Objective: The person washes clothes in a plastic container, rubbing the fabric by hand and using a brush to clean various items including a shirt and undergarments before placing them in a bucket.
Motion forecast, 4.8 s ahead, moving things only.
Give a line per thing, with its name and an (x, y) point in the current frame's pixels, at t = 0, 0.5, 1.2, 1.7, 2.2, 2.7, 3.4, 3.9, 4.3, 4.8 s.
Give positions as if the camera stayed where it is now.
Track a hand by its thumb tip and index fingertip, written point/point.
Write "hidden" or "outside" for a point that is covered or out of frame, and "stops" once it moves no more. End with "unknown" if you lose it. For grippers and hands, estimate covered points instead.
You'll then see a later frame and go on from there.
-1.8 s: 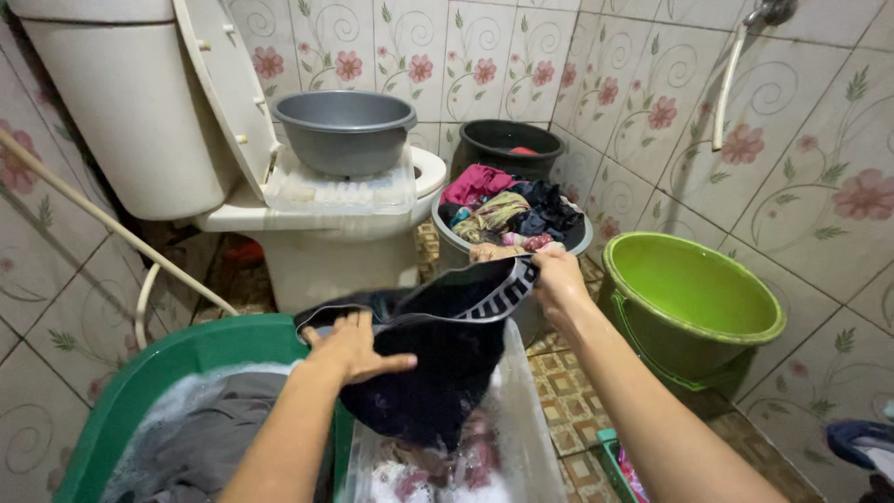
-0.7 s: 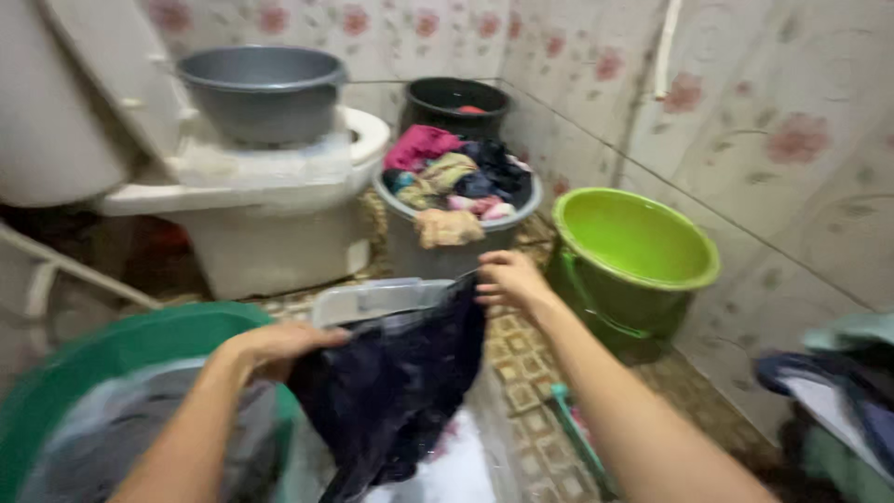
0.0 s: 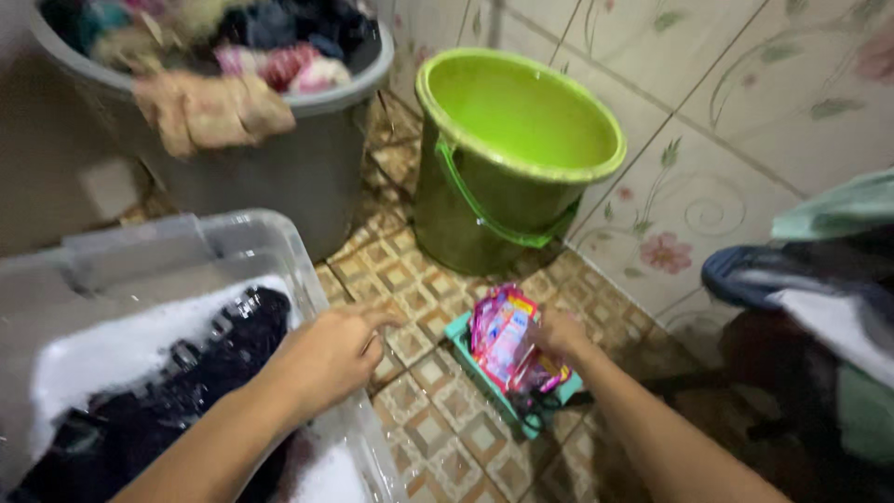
pink detergent sachet: (506, 335) (500, 342) (223, 495) (184, 473) (161, 481) (191, 493) (186, 473) (191, 467) (194, 491) (200, 481)
left hand: (372, 337)/(395, 320) (320, 382)/(354, 360) outside/(253, 498) outside/(225, 486) (213, 468)/(229, 499) (214, 457)/(245, 459) (212, 416)/(225, 429) (234, 441)/(263, 427) (188, 432)/(204, 427) (181, 427)/(224, 426)
right hand: (530, 334)/(544, 316) (527, 299)/(538, 298) (263, 408)/(256, 414) (232, 485)/(227, 487) (235, 464)/(233, 488) (232, 491)/(229, 484) (226, 502)/outside (251, 458)/(266, 467) outside (249, 473)/(253, 502)

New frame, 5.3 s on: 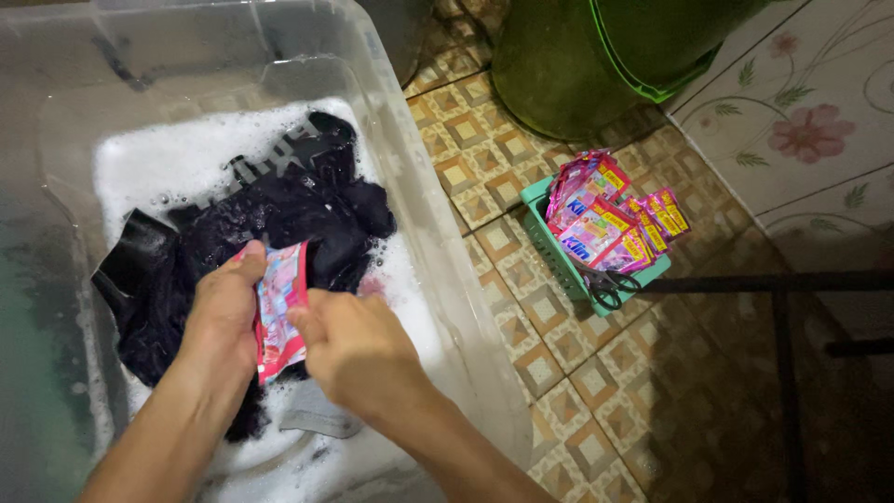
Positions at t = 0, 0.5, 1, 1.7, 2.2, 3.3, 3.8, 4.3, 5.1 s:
navy boxer briefs with lettered waistband: (237, 245) (237, 245) (237, 245) (266, 261) (215, 239) (206, 283) outside outside (30, 238)
pink detergent sachet: (282, 307) (271, 273) (289, 294) (343, 241) (289, 274) stops
left hand: (256, 241)/(276, 247) (286, 237)/(285, 245) (285, 229)/(301, 255) (250, 254)/(229, 253) (224, 261)/(204, 275) (277, 251)/(227, 237) (185, 224)/(229, 225) (113, 123)/(129, 176) (162, 207)/(200, 209)
right hand: (289, 310)/(307, 328) (290, 307)/(299, 312) (292, 264)/(308, 280) (385, 262)/(384, 243) (326, 280)/(290, 212) (308, 302)/(341, 263) (133, 221)/(158, 233) (267, 234)/(302, 181) (241, 201)/(261, 180)

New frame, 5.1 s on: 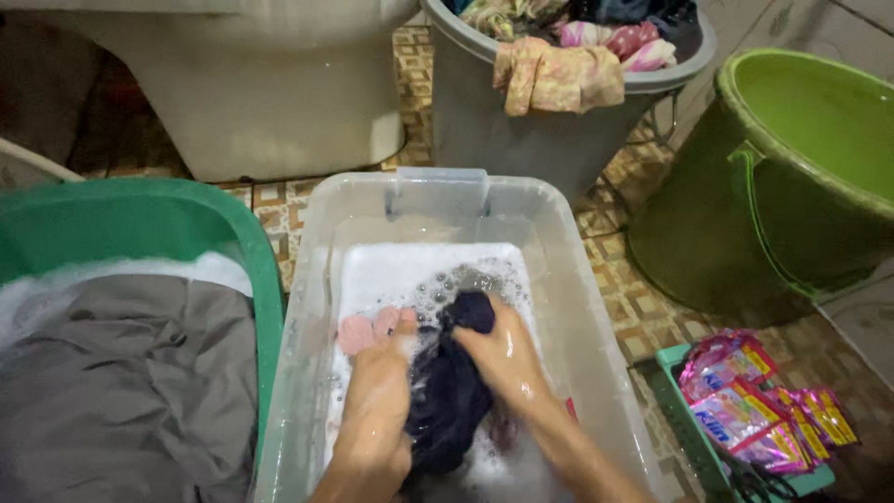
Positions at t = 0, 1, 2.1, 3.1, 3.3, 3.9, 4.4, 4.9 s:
navy boxer briefs with lettered waistband: (444, 384) (428, 410) (456, 398) (450, 325) (440, 361) (503, 237) (575, 236) (551, 105)
left hand: (396, 323)/(413, 327) (408, 332)/(412, 357) (426, 312)/(448, 329) (418, 308)/(411, 289) (436, 404)/(411, 373) (451, 241)/(521, 156) (625, 98)/(598, 129) (542, 5)/(533, 19)
right hand: (451, 330)/(465, 315) (431, 368)/(434, 353) (448, 291)/(466, 315) (538, 304)/(527, 280) (460, 426)/(460, 413) (676, 191)/(633, 189) (625, 189)/(484, 234) (438, 170)/(469, 142)

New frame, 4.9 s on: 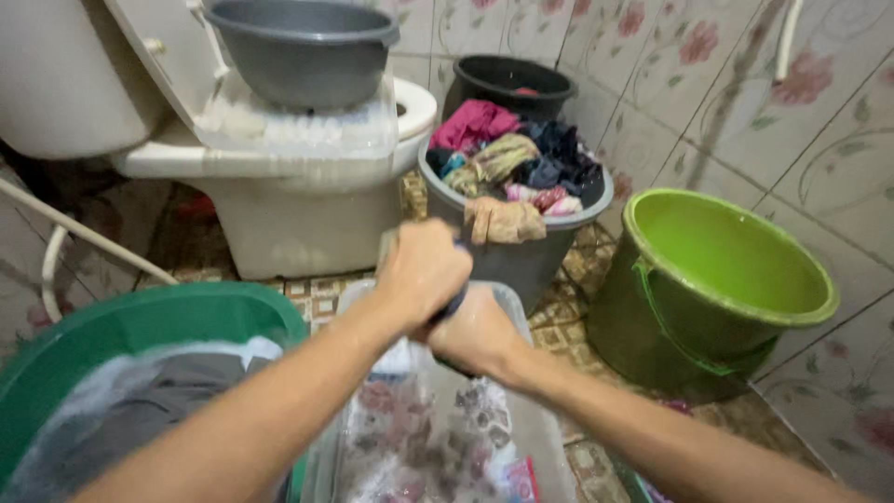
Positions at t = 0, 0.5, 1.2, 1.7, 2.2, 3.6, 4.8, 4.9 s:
navy boxer briefs with lettered waistband: (450, 300) (543, 147) (534, 204) stops
pink detergent sachet: (514, 481) (514, 481) (514, 481) (514, 481) (514, 481) (502, 444) outside (495, 470)
black underwear with striped waistband: hidden hidden hidden hidden hidden (413, 396) (419, 493) (424, 476)
dusty pink underwear: hidden hidden hidden (455, 424) (449, 375) stops
left hand: (452, 249)/(453, 246) (491, 137)/(473, 112) (411, 461)/(414, 411) (382, 477)/(389, 447) (422, 499)/(423, 487) (434, 322)/(442, 336) outside/(402, 494) outside/(423, 482)
right hand: (406, 321)/(424, 302) (513, 162)/(524, 160) (445, 325)/(450, 323) (456, 384)/(459, 393) (463, 491)/(473, 475) (462, 434)/(446, 404) (453, 469)/(459, 465) (448, 424)/(448, 425)

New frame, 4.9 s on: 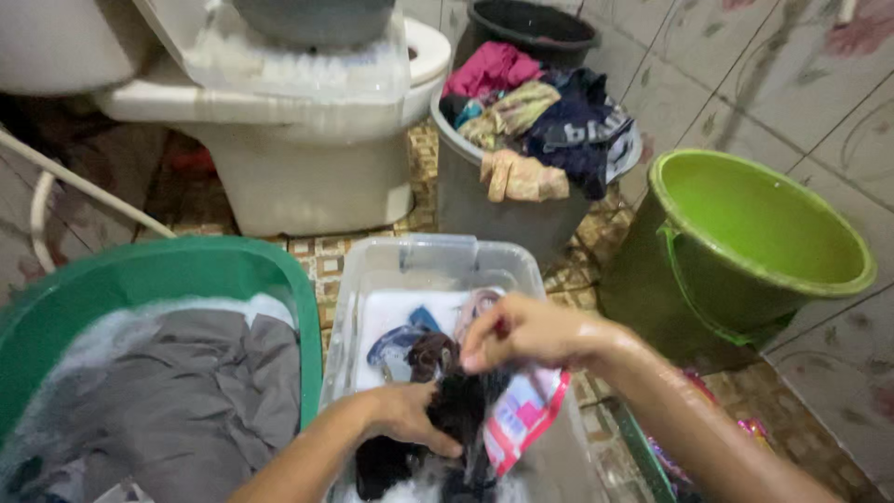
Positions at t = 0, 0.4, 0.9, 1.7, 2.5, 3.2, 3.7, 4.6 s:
pink detergent sachet: (524, 415) (647, 266) (507, 412) (609, 192) (680, 332) (530, 365) (468, 445) (468, 445)
black underwear with striped waistband: (447, 416) (469, 334) (430, 327) (449, 308) (469, 349) (426, 365) (429, 374) (419, 313)
left hand: (447, 456)/(442, 420) (418, 312)/(412, 323) (462, 212)/(465, 217) (350, 364)/(350, 371) (369, 303)/(378, 319) (384, 326)/(384, 313) (408, 352)/(396, 343) (392, 229)/(398, 231)
right hand: (477, 368)/(475, 368) (594, 206)/(585, 206) (461, 335)/(465, 342) (626, 90)/(627, 114) (610, 251)/(616, 269) (501, 351)/(501, 348) (479, 345)/(459, 316) (506, 241)/(494, 226)

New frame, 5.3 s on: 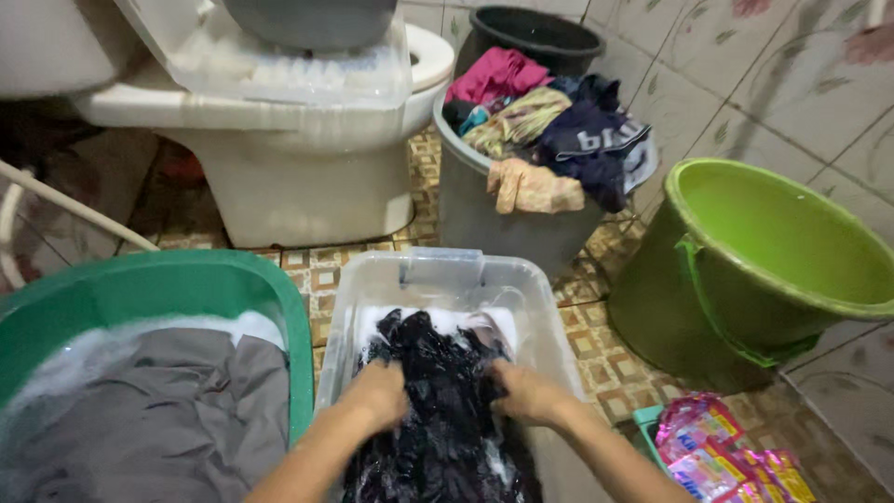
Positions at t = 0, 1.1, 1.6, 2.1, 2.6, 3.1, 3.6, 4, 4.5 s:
black underwear with striped waistband: (437, 412) (444, 395) (421, 398) (431, 434) (449, 496) (480, 361) (448, 410) (446, 393) (464, 428)
left hand: (400, 393)/(392, 378) (445, 342)/(429, 358) (384, 351)/(401, 352) (423, 365)/(443, 385) (436, 448)/(409, 439) (439, 324)/(464, 335) (432, 367)/(449, 364) (396, 387)/(386, 390) (443, 403)/(457, 396)
right hand: (491, 418)/(488, 384) (462, 338)/(485, 322) (474, 403)/(464, 384) (436, 396)/(442, 385) (454, 446)/(452, 439) (505, 328)/(494, 311) (441, 356)/(455, 350) (435, 457)/(457, 416) (446, 360)/(449, 366)

